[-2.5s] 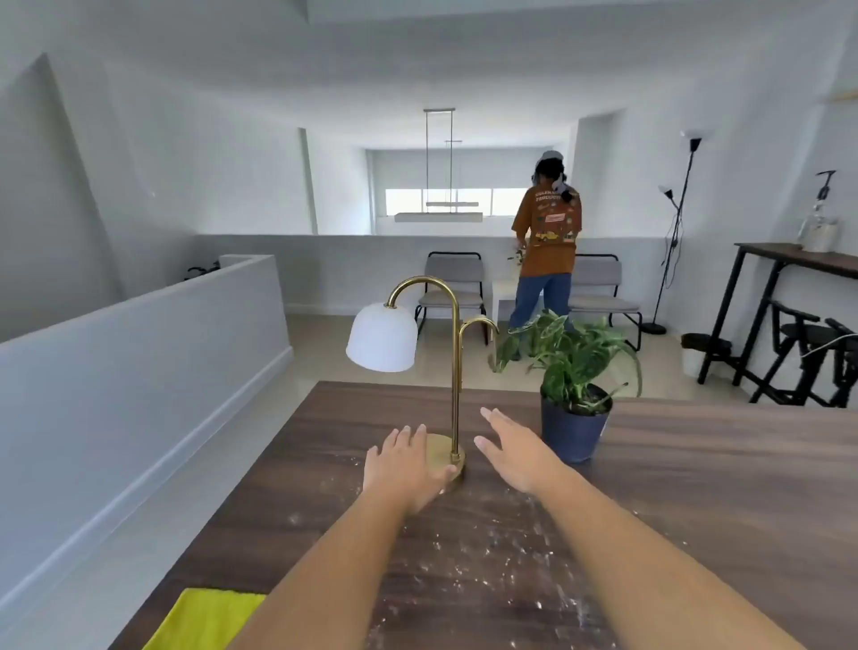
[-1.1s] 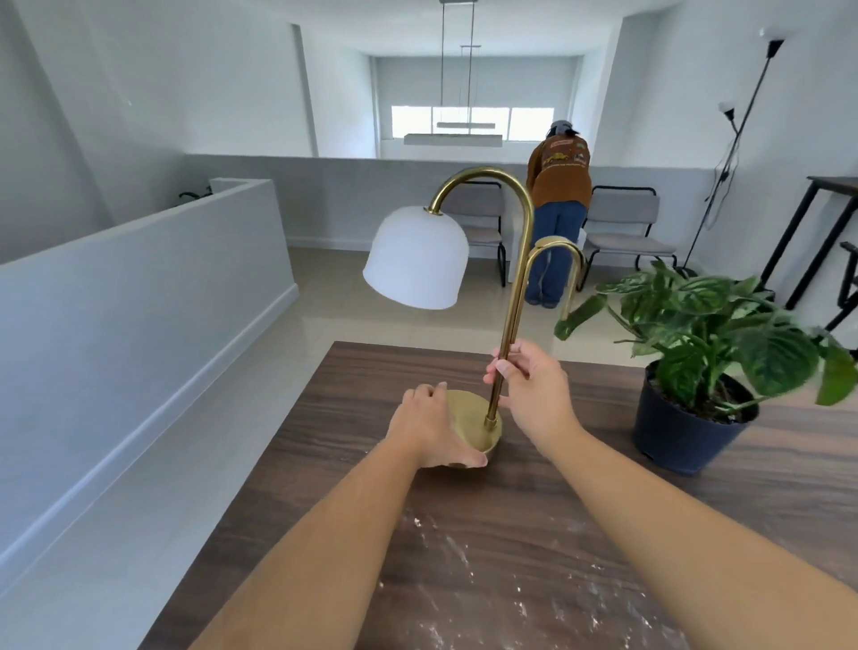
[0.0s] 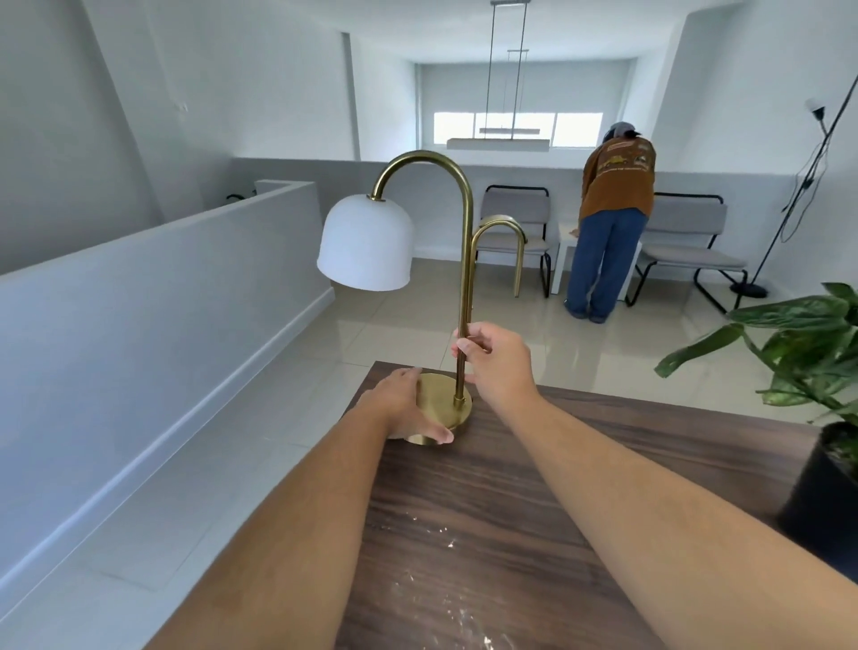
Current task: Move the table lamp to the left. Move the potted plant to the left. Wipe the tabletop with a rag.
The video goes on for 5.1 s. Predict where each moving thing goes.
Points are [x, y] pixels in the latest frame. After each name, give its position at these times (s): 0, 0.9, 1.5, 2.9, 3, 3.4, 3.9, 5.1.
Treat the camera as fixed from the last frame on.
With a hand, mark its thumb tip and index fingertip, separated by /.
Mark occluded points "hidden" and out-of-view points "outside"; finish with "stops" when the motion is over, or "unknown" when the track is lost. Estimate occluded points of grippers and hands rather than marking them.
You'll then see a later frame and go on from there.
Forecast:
leafy plant in blue pot: [824, 429] [824, 429] [844, 443] [544, 352] stops
left hand: [453, 439]/[421, 365] outside/[793, 496] outside/[806, 440] [528, 444]/[492, 372] [508, 450]/[477, 380] outside outside [635, 552]/[613, 500]
right hand: [462, 340]/[454, 332] outside outside [569, 437]/[600, 379] [580, 447]/[608, 393] outside outside [686, 605]/[673, 544]

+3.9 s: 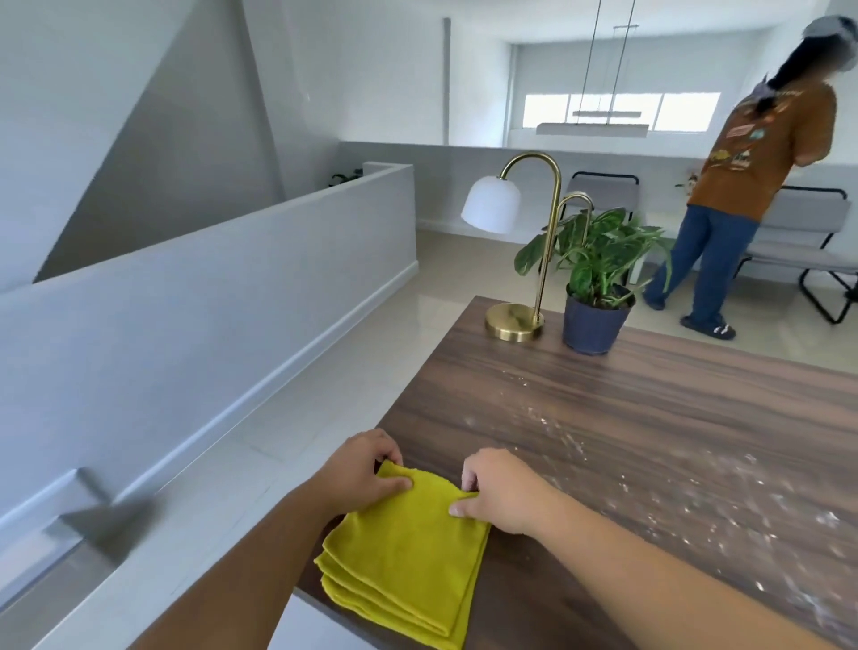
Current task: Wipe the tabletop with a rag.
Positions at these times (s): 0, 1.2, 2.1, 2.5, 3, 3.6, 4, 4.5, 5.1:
yellow rag: [406, 552] [673, 461] [814, 480] outside outside outside outside outside [842, 634]
left hand: [412, 480]/[403, 469] [640, 400]/[633, 377] [633, 394]/[630, 379] [641, 396]/[636, 384] [639, 392]/[631, 385] [647, 405]/[631, 387] [728, 458]/[723, 423] [719, 453]/[722, 427] [721, 457]/[717, 427]
right hand: [448, 506]/[469, 489] [663, 418]/[666, 398] [735, 433]/[763, 415] [823, 482]/[839, 451] [845, 486]/[857, 455] outside outside outside [766, 601]/[770, 545]

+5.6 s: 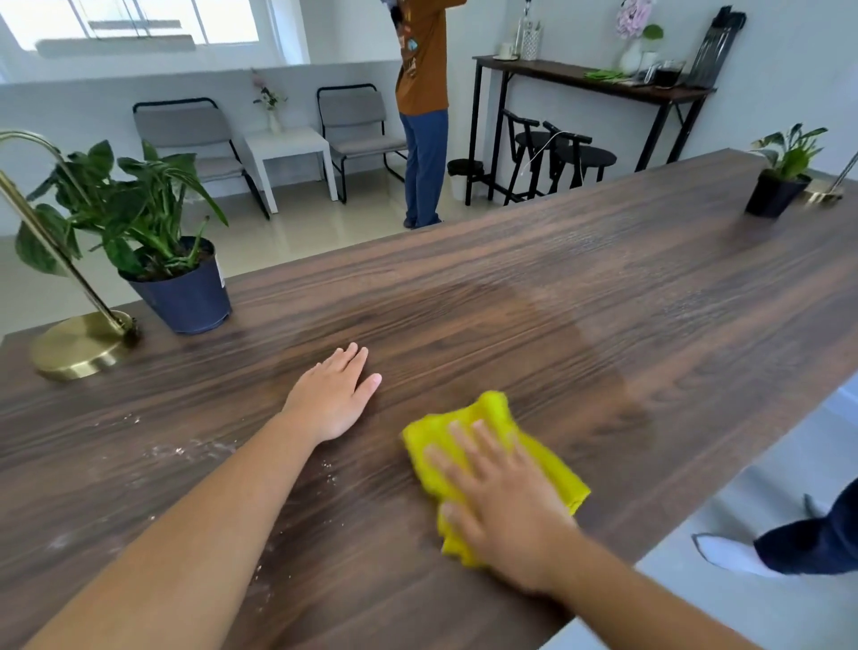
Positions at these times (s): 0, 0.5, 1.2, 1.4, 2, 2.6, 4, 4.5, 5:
yellow rag: [489, 472] [432, 492] [309, 450] [342, 382] [192, 435] [274, 344] [16, 506] [72, 491] [93, 550]
left hand: [374, 373]/[361, 345] [357, 381]/[352, 355] [25, 496]/outside [20, 494]/outside [16, 494]/outside [11, 495]/outside outside outside outside
right hand: [439, 503]/[424, 446] [382, 536]/[362, 473] [281, 474]/[249, 444] [293, 384]/[305, 349] [174, 454]/[124, 447] [254, 350]/[239, 336] outside [54, 520]/[2, 515] [77, 592]/[8, 590]

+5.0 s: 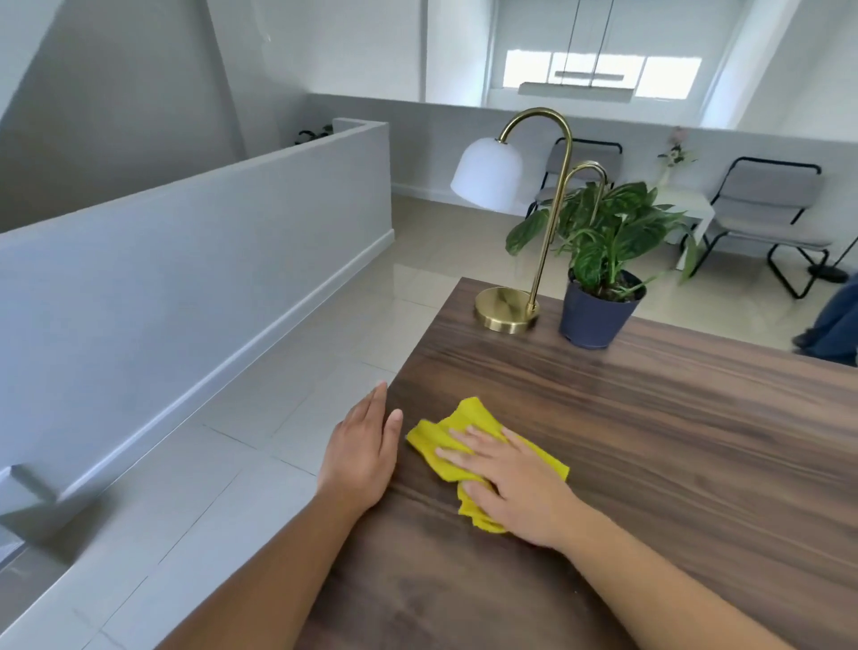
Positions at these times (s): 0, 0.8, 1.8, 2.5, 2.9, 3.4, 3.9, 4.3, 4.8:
yellow rag: [483, 460] [537, 517] outside outside outside outside outside outside [559, 592]
left hand: [394, 410]/[382, 379] [415, 421]/[405, 393] [568, 509]/[552, 459] [645, 587]/[613, 517] [642, 588]/[612, 520] [642, 593]/[613, 523] [464, 575]/[431, 515] [358, 615]/[326, 555] [339, 582]/[314, 517]
right hand: [464, 478]/[437, 444] [493, 541]/[478, 482] outside/[604, 614] outside outside outside outside outside/[681, 617] [509, 591]/[490, 526]

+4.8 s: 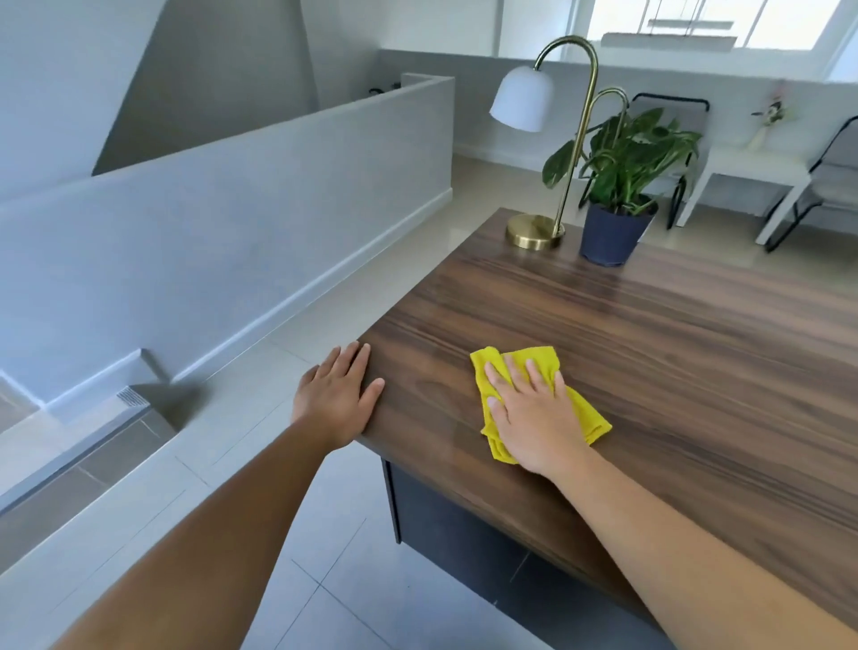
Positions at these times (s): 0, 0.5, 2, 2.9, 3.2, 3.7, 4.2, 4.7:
yellow rag: [531, 401] [501, 379] [436, 304] [658, 383] [536, 425] [401, 428] [507, 422] [812, 491]
left hand: [378, 375]/[364, 341] [370, 369]/[362, 336] [399, 329]/[387, 301] [428, 354]/[414, 321] [414, 370]/[403, 336] [320, 404]/[321, 367] [376, 394]/[364, 360] [491, 396]/[476, 361]
right hand: [494, 393]/[487, 358] [462, 379]/[449, 346] [408, 301]/[395, 286] [624, 369]/[630, 343] [507, 429]/[484, 392] [379, 441]/[343, 417] [477, 425]/[455, 389] [760, 477]/[751, 431]

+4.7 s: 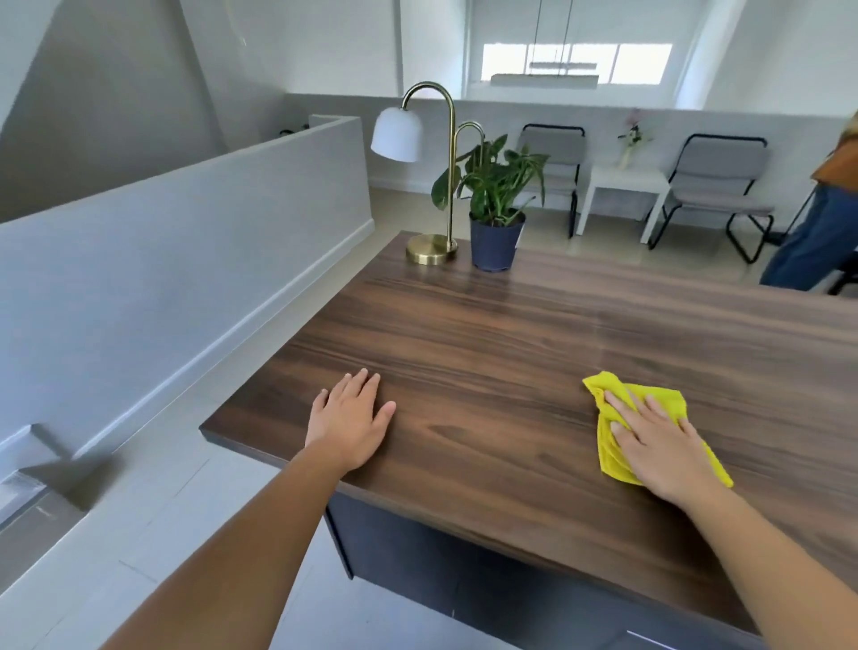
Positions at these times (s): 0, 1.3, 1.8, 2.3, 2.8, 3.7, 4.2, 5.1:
yellow rag: [649, 429] [648, 373] [738, 447] [703, 485] [565, 418] [558, 424] [533, 416] [515, 426]
left hand: [389, 398]/[376, 369] [440, 343]/[432, 320] [436, 355]/[421, 334] [435, 368]/[422, 343] [435, 367]/[421, 341] [516, 373]/[507, 367] [487, 365]/[476, 349] [437, 367]/[439, 343]
right hand: [612, 426]/[604, 390] [611, 356]/[621, 335] [698, 429]/[700, 396] [671, 479]/[653, 431] [525, 412]/[516, 378] [580, 389]/[586, 362] [511, 403]/[523, 369] [487, 417]/[513, 378]

